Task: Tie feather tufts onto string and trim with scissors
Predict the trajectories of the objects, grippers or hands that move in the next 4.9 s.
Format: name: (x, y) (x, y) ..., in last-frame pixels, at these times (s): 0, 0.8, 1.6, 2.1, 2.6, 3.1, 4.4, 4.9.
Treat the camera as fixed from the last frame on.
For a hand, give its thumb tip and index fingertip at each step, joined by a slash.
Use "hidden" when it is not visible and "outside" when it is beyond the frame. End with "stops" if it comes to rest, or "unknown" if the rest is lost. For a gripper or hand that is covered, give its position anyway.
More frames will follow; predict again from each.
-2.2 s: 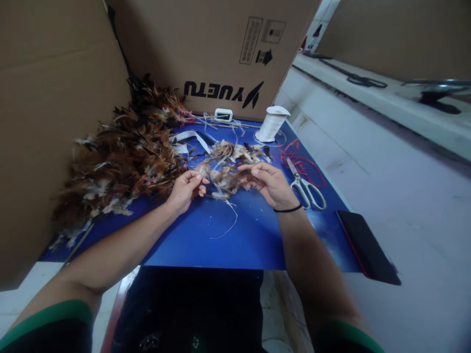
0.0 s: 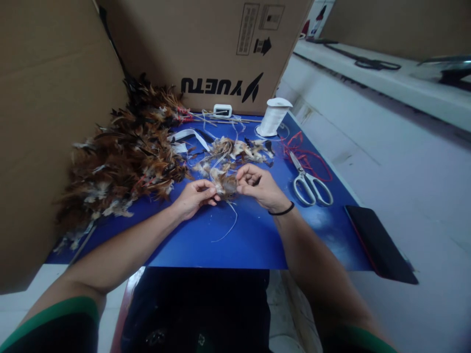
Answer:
feather bunch on white string: (218, 182) (219, 181) (220, 182) (220, 182) (219, 182) (221, 183) (205, 167) (205, 169)
left hand: (219, 191)/(215, 191) (221, 190)/(214, 188) (221, 192)/(217, 188) (221, 193)/(218, 192) (222, 194)/(220, 183) (222, 194)/(222, 189) (204, 174)/(201, 179) (206, 175)/(203, 181)
right hand: (236, 189)/(238, 180) (235, 188)/(236, 181) (236, 191)/(235, 183) (235, 192)/(233, 184) (237, 191)/(236, 183) (236, 194)/(234, 186) (227, 192)/(221, 191) (228, 190)/(224, 190)

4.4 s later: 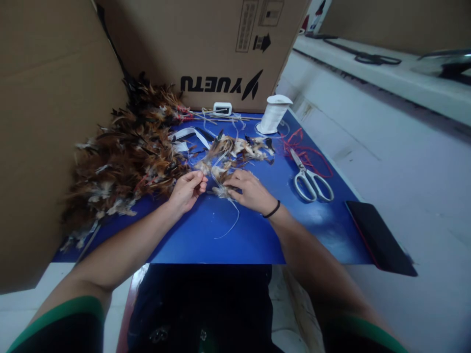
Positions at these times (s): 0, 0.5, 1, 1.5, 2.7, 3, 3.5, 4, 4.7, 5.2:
feather bunch on white string: (207, 166) (207, 167) (209, 169) (213, 173) (219, 179) (216, 176) (207, 169) (204, 168) (215, 177) (220, 186)
reddish-brown feather tuft: (224, 186) (223, 187) (222, 186) (223, 190) (225, 194) (225, 198) (229, 203) (226, 198) (242, 181) hidden
left hand: (206, 172)/(203, 177) (207, 173)/(205, 179) (209, 175)/(208, 180) (214, 177)/(212, 182) (218, 184)/(214, 187) (215, 179)/(210, 184) (205, 171)/(201, 177) (203, 170)/(200, 176) (212, 178)/(210, 185) (219, 191)/(219, 192)
right hand: (229, 190)/(222, 188) (229, 188)/(226, 187) (230, 183)/(229, 185) (225, 184)/(230, 189) (221, 192)/(224, 191) (219, 197)/(222, 199) (235, 190)/(230, 190) (230, 218)/(227, 221) (248, 167)/(249, 168) (229, 186)/(219, 188)

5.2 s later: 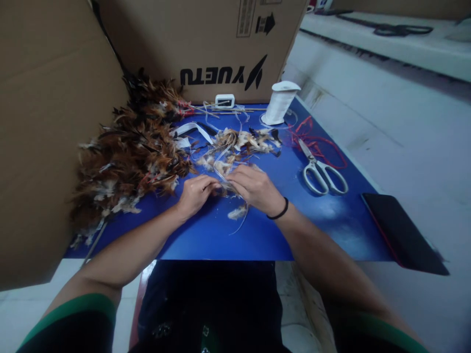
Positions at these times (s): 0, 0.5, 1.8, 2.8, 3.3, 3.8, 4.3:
feather bunch on white string: (223, 181) (223, 182) (212, 166) (210, 160) stops
reddish-brown feather tuft: hidden hidden hidden (290, 176) (308, 185) stops
left hand: (222, 186)/(222, 187) (222, 186)/(224, 190) (211, 171)/(206, 176) (206, 166)/(201, 175) stops
right hand: (232, 181)/(222, 183) (228, 184)/(222, 186) (257, 163)/(253, 162) (255, 177)/(249, 179) (245, 188)/(237, 190) (271, 167)/(269, 166) (271, 165)/(266, 166)

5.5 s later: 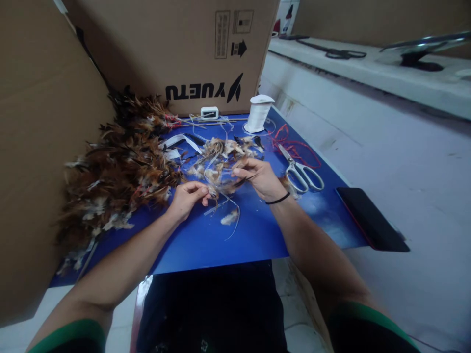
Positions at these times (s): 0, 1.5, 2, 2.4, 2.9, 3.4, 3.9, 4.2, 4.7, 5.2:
feather bunch on white string: (214, 189) (216, 185) (210, 176) (207, 174) (204, 173) (205, 170) (202, 169) stops
left hand: (209, 189)/(208, 193) (211, 189)/(210, 194) (205, 184)/(203, 190) (202, 183)/(200, 190) (201, 182)/(199, 189) (200, 179)/(199, 188) (200, 179)/(198, 187) (199, 179)/(197, 187) (198, 180)/(197, 186) (199, 180)/(194, 183)
right hand: (233, 171)/(236, 171) (214, 190)/(218, 191) (244, 165)/(240, 163) (245, 164)/(242, 160) (245, 158)/(247, 159) (240, 154)/(244, 153) (224, 170)/(223, 158) (216, 176)/(216, 174) (208, 179)/(211, 175) (208, 178)/(210, 178)

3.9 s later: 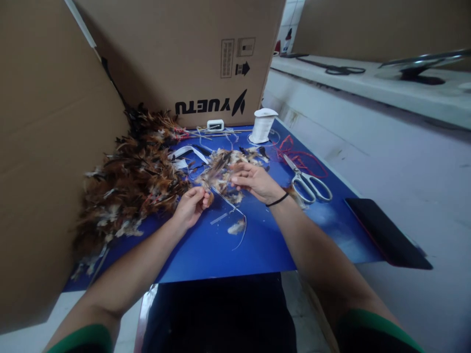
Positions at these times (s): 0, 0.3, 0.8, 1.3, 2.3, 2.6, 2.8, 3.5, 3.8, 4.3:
left hand: (207, 189)/(205, 196) (207, 188)/(205, 196) (205, 189)/(204, 195) (206, 189)/(201, 192) (212, 196)/(206, 200) stops
right hand: (231, 180)/(230, 169) (223, 186)/(223, 184) (216, 188)/(218, 185) (216, 187)/(218, 188) (215, 197)/(213, 203) (215, 197)/(213, 203) (215, 194)/(213, 198) (227, 174)/(232, 172) (219, 184)/(223, 181) (218, 191)/(215, 193)

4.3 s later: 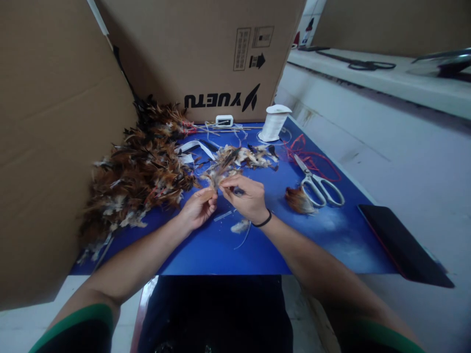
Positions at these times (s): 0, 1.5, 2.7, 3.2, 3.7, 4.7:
right hand: (224, 187)/(221, 190) (219, 195)/(215, 193) (222, 186)/(223, 187) (226, 191)/(231, 196) (227, 192)/(230, 197) (227, 193)/(226, 196)

